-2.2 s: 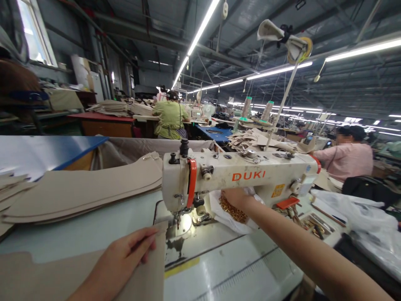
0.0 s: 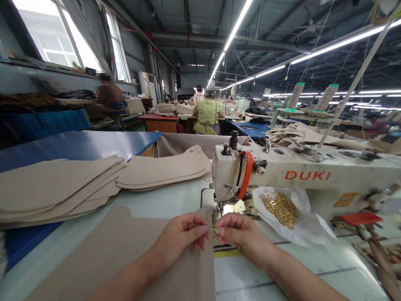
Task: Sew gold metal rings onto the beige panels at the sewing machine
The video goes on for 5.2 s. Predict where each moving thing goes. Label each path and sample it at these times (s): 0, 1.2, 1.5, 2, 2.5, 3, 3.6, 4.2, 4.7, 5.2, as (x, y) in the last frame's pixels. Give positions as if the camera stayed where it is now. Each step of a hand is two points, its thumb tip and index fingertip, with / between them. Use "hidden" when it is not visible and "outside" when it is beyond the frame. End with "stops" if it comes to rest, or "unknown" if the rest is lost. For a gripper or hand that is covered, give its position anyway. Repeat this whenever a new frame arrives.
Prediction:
beige fabric panel: (128, 255) (128, 255) (128, 255) (128, 255) (128, 255) (128, 255) (128, 255) (128, 255) (128, 255) (123, 274)
gold metal ring: (215, 229) (207, 234) (208, 235) (209, 232) (208, 230) (211, 231) (212, 231) (212, 227) (212, 229) (210, 237)
small beige fabric strip: (210, 226) (210, 232) (211, 235) (213, 231) (213, 230) (214, 231) (215, 230) (215, 227) (214, 229) (215, 236)
left hand: (211, 228)/(208, 230) (207, 240)/(205, 237) (206, 239)/(205, 239) (207, 237)/(205, 235) (208, 236)/(207, 234) (208, 235)/(211, 231) (210, 233)/(215, 233) (212, 230)/(212, 227) (212, 229)/(212, 232) (199, 236)/(205, 225)
right hand: (218, 233)/(217, 230) (208, 241)/(211, 236) (212, 239)/(211, 241) (213, 235)/(218, 236) (212, 235)/(218, 234) (213, 233)/(215, 237) (219, 231)/(215, 236) (218, 229)/(217, 236) (217, 230)/(215, 235) (220, 238)/(221, 243)

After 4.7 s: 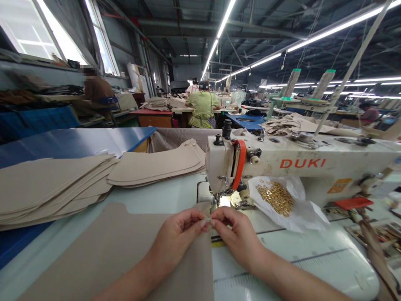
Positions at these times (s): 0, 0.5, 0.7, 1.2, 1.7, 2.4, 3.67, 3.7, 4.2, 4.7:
beige fabric panel: (122, 253) (113, 275) (111, 295) outside (123, 297) (127, 291) (139, 273) (140, 273) (139, 275) (132, 286)
left hand: (207, 222)/(208, 224) (195, 229)/(201, 217) (197, 237)/(202, 226) (207, 228)/(211, 232) (206, 224)/(210, 233) (207, 224)/(211, 232) (211, 223)/(214, 229) stops
right hand: (212, 222)/(210, 226) (216, 230)/(217, 234) (214, 228)/(215, 231) (214, 225)/(214, 230) (213, 222)/(213, 227) (223, 242)/(218, 239) (216, 254)/(215, 257) (216, 254)/(215, 257) (215, 247)/(213, 247) (214, 245)/(213, 243)

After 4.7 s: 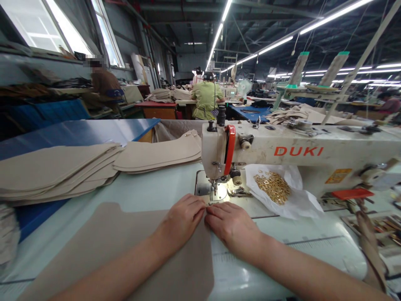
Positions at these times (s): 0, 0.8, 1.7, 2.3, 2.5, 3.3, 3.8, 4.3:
beige fabric panel: (128, 251) (152, 218) (156, 212) (149, 222) (149, 222) (152, 217) (150, 219) (123, 248)
left hand: (204, 207)/(208, 212) (214, 192)/(219, 195) (214, 189)/(217, 192) (210, 197)/(217, 194) (210, 197)/(217, 195) (209, 195)/(218, 194) (211, 194)/(218, 193) (196, 214)/(206, 209)
right hand: (207, 226)/(206, 224) (217, 210)/(217, 208) (217, 206)/(216, 204) (217, 211)/(216, 210) (217, 211)/(216, 210) (217, 207)/(215, 206) (217, 206)/(215, 205) (206, 230)/(206, 231)

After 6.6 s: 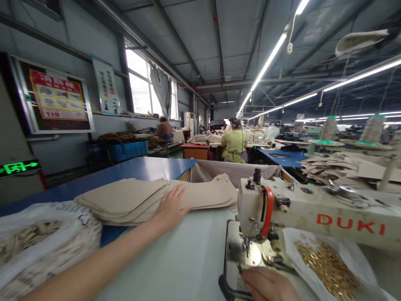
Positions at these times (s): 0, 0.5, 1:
left hand: (187, 203)/(184, 187) (131, 215)/(132, 204) (128, 204)/(122, 214)

